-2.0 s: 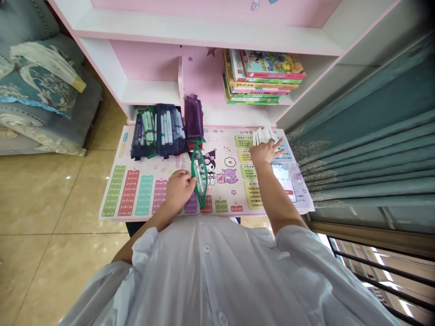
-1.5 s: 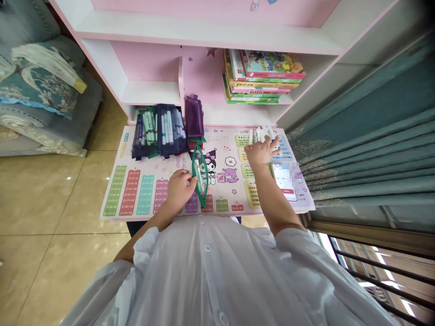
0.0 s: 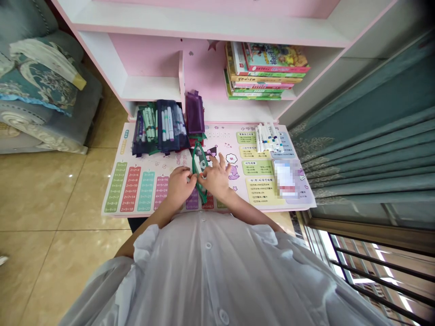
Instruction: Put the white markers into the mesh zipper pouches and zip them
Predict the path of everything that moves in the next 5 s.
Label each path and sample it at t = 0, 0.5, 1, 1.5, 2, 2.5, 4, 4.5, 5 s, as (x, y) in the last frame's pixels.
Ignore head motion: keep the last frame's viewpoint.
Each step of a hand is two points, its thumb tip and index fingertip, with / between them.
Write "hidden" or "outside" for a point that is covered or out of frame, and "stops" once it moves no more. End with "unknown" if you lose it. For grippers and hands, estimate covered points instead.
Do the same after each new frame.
left hand: (194, 175)/(194, 181) (194, 174)/(194, 181) (197, 183)/(198, 188) (192, 189)/(192, 192) (188, 188)/(188, 192) (188, 188)/(187, 192) unknown
right hand: (198, 175)/(202, 178) (202, 198)/(205, 192) (201, 191)/(205, 195) (195, 186)/(196, 189) (192, 181)/(194, 185) (195, 176)/(198, 180) (194, 178)/(197, 182) (198, 176)/(200, 180) (199, 175)/(201, 179)

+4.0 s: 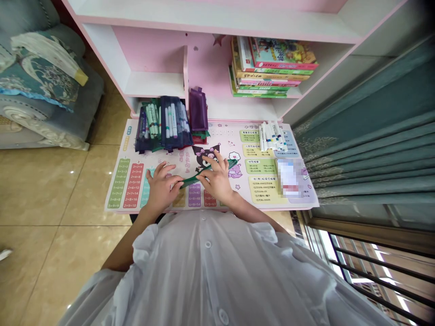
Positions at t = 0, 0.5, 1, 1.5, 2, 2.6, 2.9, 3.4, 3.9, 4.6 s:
green mesh zipper pouch: (207, 171) (207, 172) (205, 173) (201, 174) (199, 174) (196, 173) stops
right hand: (197, 175)/(200, 179) (201, 173)/(203, 178) (202, 172)/(204, 177) (207, 169)/(209, 175) (212, 167)/(214, 174) (215, 165)/(217, 171) (218, 165)/(219, 171) (221, 163)/(222, 169) (224, 163)/(225, 169) (227, 161)/(228, 167)

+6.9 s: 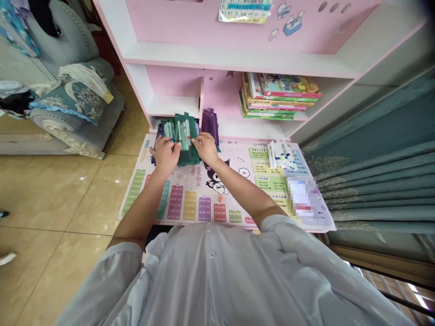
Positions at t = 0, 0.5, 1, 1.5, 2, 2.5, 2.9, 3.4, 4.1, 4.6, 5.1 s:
purple mesh zipper pouch: (211, 125) (211, 125) (211, 125) (211, 125) (211, 125) (212, 122) (217, 123) (229, 159) (214, 185) (213, 187) (211, 184)
left hand: (178, 144)/(178, 152) (179, 137)/(177, 143) (179, 138)/(176, 143) (190, 138)/(187, 139) (222, 148)/(218, 144) (218, 144)/(215, 142) (220, 136)/(220, 137) (203, 163)/(204, 167) (182, 182)/(183, 183) (182, 183)/(184, 181) (234, 190)/(232, 187)
right hand: (192, 139)/(193, 144) (191, 133)/(194, 138) (197, 132)/(199, 135) (228, 148)/(226, 149) (234, 159)/(233, 160) (234, 161)/(233, 161) (237, 159)/(236, 159) (245, 169)/(248, 163) (241, 184)/(240, 181) (239, 191)/(238, 189) (238, 193)/(236, 189)

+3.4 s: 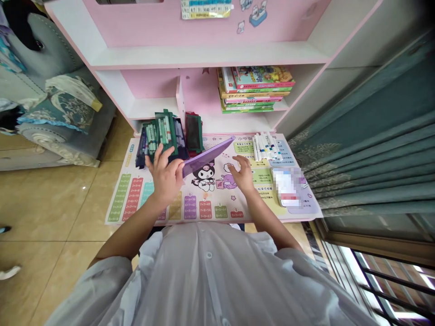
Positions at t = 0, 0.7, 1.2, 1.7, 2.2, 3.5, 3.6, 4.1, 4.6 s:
purple mesh zipper pouch: (207, 157) (197, 184) (197, 186) (194, 183) stops
left hand: (180, 163)/(183, 166) (164, 183)/(167, 185) (165, 184)/(168, 183) (216, 187)/(215, 184) (223, 185)/(222, 188) (217, 185)/(216, 190) (217, 185)/(215, 190) (213, 184)/(212, 189) (212, 184)/(210, 190)
right hand: (229, 165)/(231, 159) (224, 180)/(224, 177) (223, 187)/(223, 185) (222, 189)/(221, 186) (223, 187)/(220, 185) (221, 190)/(220, 187) stops

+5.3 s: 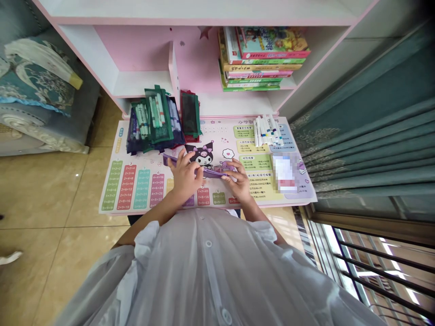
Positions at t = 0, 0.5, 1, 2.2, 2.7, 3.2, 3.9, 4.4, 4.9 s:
left hand: (200, 167)/(198, 173) (194, 167)/(193, 173) (189, 166)/(187, 172) (179, 165)/(179, 171) (173, 165)/(173, 170) (166, 164)/(167, 170) (163, 167)/(163, 171) (188, 171)/(188, 177) (201, 169)/(201, 175)
right hand: (222, 176)/(222, 174) (222, 176)/(222, 175) (224, 176)/(224, 175) (223, 176)/(223, 174) (226, 175)/(225, 174) (227, 174)/(226, 173) (227, 174)/(225, 173) (224, 167)/(222, 165) (205, 166)/(210, 170)

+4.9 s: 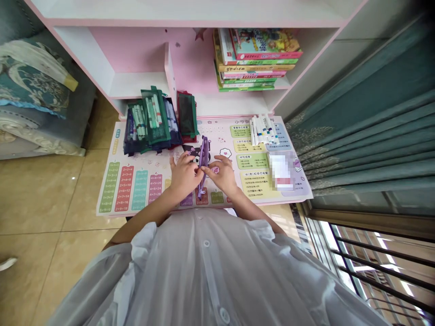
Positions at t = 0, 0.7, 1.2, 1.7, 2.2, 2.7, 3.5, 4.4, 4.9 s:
white marker: hidden hidden hidden hidden (246, 133) (203, 154) (196, 162) hidden hidden
white marker: hidden hidden hidden hidden hidden hidden hidden (252, 132) (214, 153)
right hand: (202, 166)/(208, 170) (210, 169)/(211, 174) (226, 150)/(227, 153) (250, 137)/(254, 140) (244, 143)/(245, 144) (208, 168)/(210, 173) (198, 173)/(200, 176) (250, 142)/(253, 143) (219, 164)/(219, 169)

